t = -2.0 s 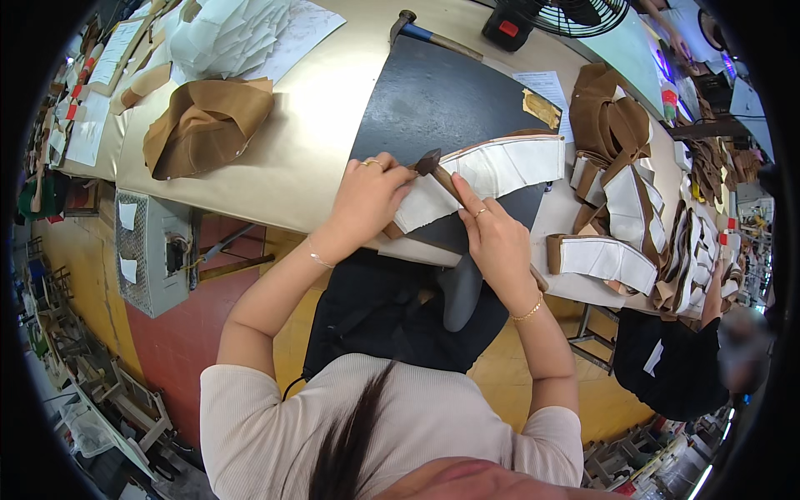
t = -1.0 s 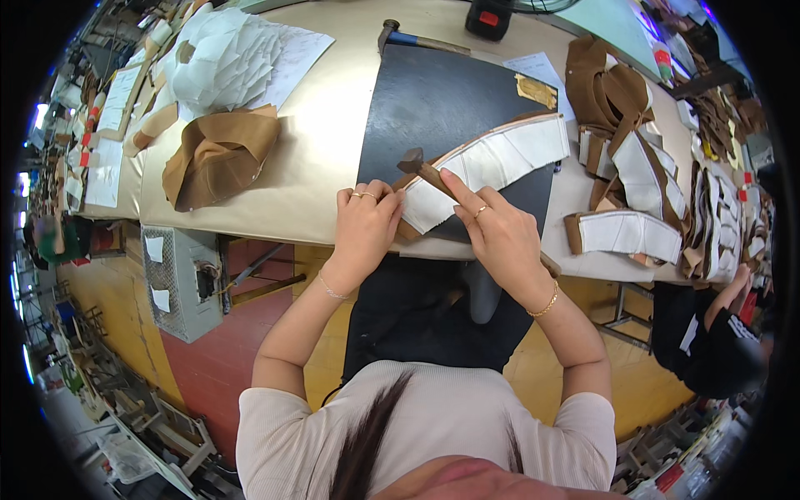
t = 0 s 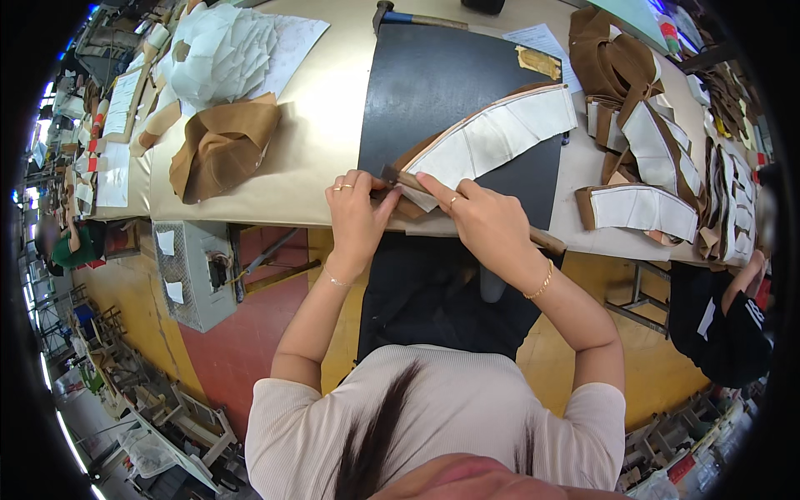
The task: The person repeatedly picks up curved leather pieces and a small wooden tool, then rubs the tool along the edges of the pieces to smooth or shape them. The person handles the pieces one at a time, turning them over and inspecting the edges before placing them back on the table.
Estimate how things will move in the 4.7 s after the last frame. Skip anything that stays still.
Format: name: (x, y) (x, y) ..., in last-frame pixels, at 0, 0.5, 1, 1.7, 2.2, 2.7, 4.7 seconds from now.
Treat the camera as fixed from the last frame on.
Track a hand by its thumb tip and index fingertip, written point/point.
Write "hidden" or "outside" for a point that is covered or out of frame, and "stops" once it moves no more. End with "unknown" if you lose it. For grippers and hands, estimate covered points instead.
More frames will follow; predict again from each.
wooden-handled hammer: (422, 186) (528, 173) (621, 259) (660, 198) (656, 183) (643, 168) (563, 112)
curved white-lined leather piece: (481, 141) (476, 115) (389, 54) (371, 52) stops
curved white-lined leather piece: (639, 209) (639, 209) (639, 209) (640, 205) (543, 169) (433, 141) (475, 170)
curved white-lined leather piece: (654, 146) (654, 146) (654, 146) (654, 146) (648, 146) (675, 166) (661, 154)
left hand: (397, 193)/(380, 181) (389, 130)/(373, 121) (389, 56)/(389, 27) (613, 204)/(623, 189) (463, 110)/(483, 80) (346, 118)/(337, 97) (527, 110)/(526, 109)
right hand: (451, 206)/(425, 174) (534, 202)/(540, 163) (603, 247)/(613, 240) (652, 197)/(656, 186) (638, 163)/(642, 160) (624, 156)/(633, 157) (563, 114)/(570, 93)

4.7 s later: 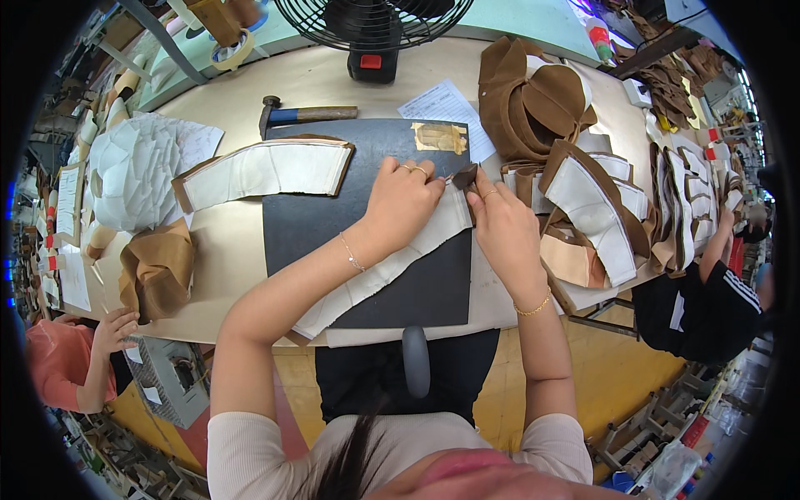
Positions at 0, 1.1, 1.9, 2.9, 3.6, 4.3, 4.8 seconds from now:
wooden-handled hammer: (472, 190) (462, 180) (467, 167) (455, 180) (453, 179) (446, 176) (426, 202)
left hand: (436, 189)/(435, 187) (424, 199)/(425, 192) (418, 203)/(416, 197) (415, 204)/(413, 195) (411, 208)/(411, 203) (400, 213)/(405, 211) (404, 219)/(403, 210)
right hand: (472, 193)/(480, 163) (463, 187)/(468, 158) (456, 185)/(461, 150) (451, 196)/(457, 158) (451, 196)/(453, 163) (442, 199)/(442, 164) (431, 206)/(434, 170)

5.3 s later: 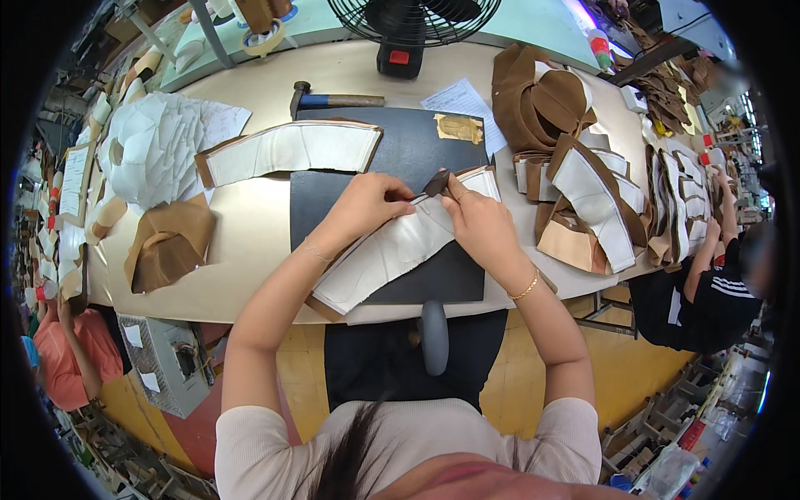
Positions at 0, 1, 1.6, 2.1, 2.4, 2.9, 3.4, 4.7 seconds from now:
wooden-handled hammer: (442, 189) (439, 169) (432, 199) (438, 184) (423, 202) (414, 198) (408, 208) (408, 209)
left hand: (411, 206)/(410, 197) (405, 215)/(404, 211) (399, 220)/(398, 213) (404, 223)/(403, 217) (392, 227)/(393, 217) (395, 229)/(396, 223) (394, 232)/(394, 226) (384, 245)/(383, 238)
right hand: (445, 200)/(445, 171) (436, 191)/(435, 156) (434, 211)/(433, 180) (429, 205)/(428, 171) (428, 210)/(423, 180) (420, 214)/(415, 181) (415, 213)/(410, 181) (403, 230)/(398, 196)

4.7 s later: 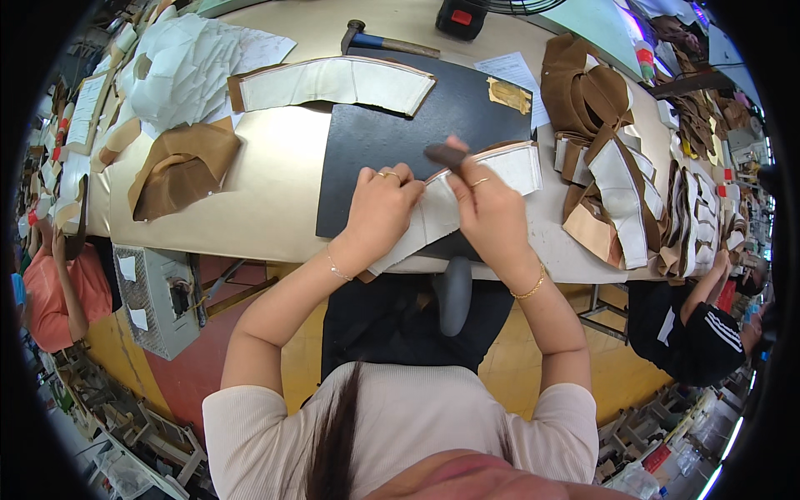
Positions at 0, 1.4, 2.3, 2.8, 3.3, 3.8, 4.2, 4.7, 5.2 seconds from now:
wooden-handled hammer: (452, 164) (480, 144) (473, 146) (475, 159) (451, 192) (476, 171) (458, 176) (430, 204) (431, 199)
curved white-lined leather piece: (441, 204) (457, 184) (455, 190) (452, 190) (465, 181) (451, 189) (451, 187) (461, 182) (464, 178)
left hand: (417, 198)/(416, 191) (433, 182)/(435, 176) (426, 188)/(423, 187) (422, 197)/(422, 188) (415, 199)/(414, 192) (413, 202)/(414, 198) (411, 207)/(411, 203) (404, 214)/(408, 210) (401, 229)/(402, 219)
right hand: (445, 184)/(444, 149) (467, 160)/(473, 127) (462, 166)/(464, 129) (459, 172)/(461, 135) (450, 197)/(447, 166) (451, 187)/(455, 150) (443, 192)/(445, 155) (435, 205)/(434, 172) (430, 208)/(428, 173)

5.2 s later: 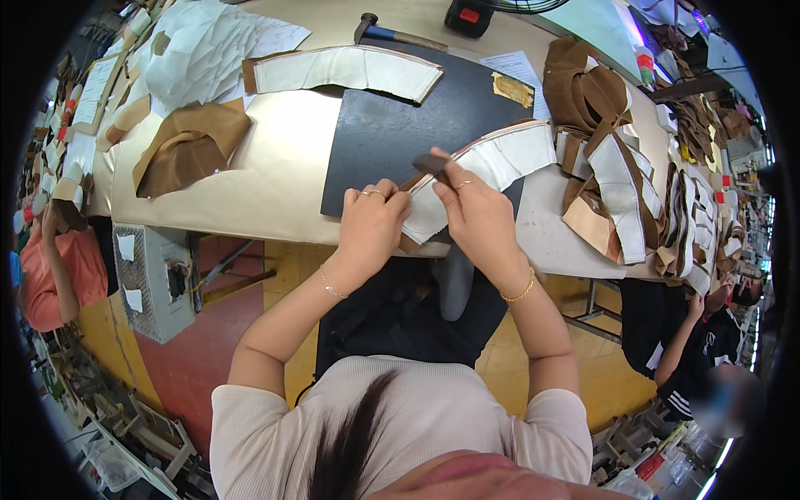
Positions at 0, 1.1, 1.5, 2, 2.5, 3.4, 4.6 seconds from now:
wooden-handled hammer: (439, 172) (411, 212) (402, 208) (517, 199) (569, 250) (579, 258) (579, 258)
curved white-lined leather piece: (469, 164) (470, 171) (466, 172) (463, 173) (394, 146) stops
brown leather shoe upper: (190, 147) (190, 147) (190, 147) (190, 147) (139, 154) hidden hidden
small white stiffener sheet: (126, 246) (126, 246) (126, 246) (126, 246) (126, 246) (129, 241) (173, 162)
left hand: (405, 211)/(406, 201) (401, 218)/(394, 214) (397, 221)/(386, 221) (397, 220)/(375, 210) (253, 127)/(228, 108) (137, 243)/(130, 247) (154, 189)/(159, 167)
right hand: (435, 188)/(434, 154) (416, 208)/(411, 175) (406, 215)/(402, 180) (485, 193)/(496, 169) (537, 218)/(551, 204) (441, 251)/(445, 231) (452, 221)/(458, 194)

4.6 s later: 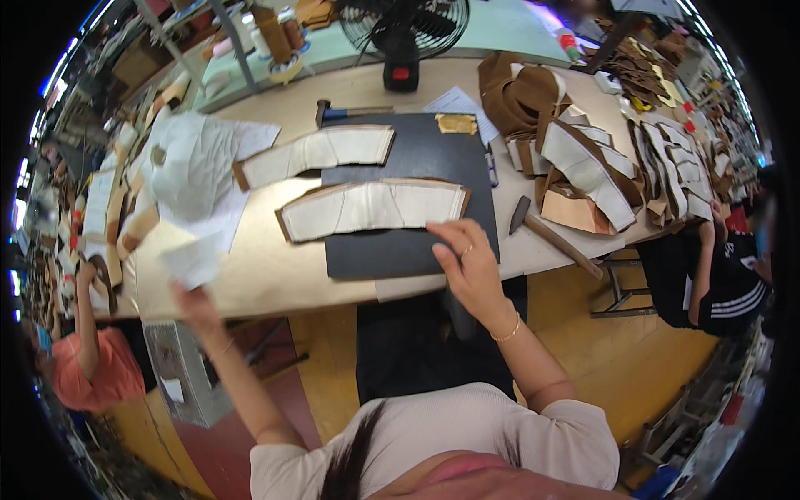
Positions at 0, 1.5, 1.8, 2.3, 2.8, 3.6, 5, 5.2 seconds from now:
curved white-lined leather piece: (372, 206) (372, 206) (372, 206) (326, 154) (414, 231) (405, 211) (392, 207) (390, 205)
small white stiffener sheet: (191, 261) (456, 245) (502, 200) (496, 203) (492, 235) (462, 253) (426, 251) (426, 252)
left hand: (178, 286)/(179, 268) (415, 253)/(401, 230) (352, 234)/(362, 229) (246, 173)/(253, 156) (415, 232)/(418, 221) (426, 246)/(444, 236) (406, 242)/(405, 228) (407, 244)/(405, 232)
right hand: (434, 250)/(433, 227) (478, 235)/(478, 220) (493, 214)/(491, 192) (505, 206)/(491, 202) (486, 224)/(480, 214) (465, 243)/(477, 234) (455, 265)/(458, 253) (456, 264)/(464, 260)

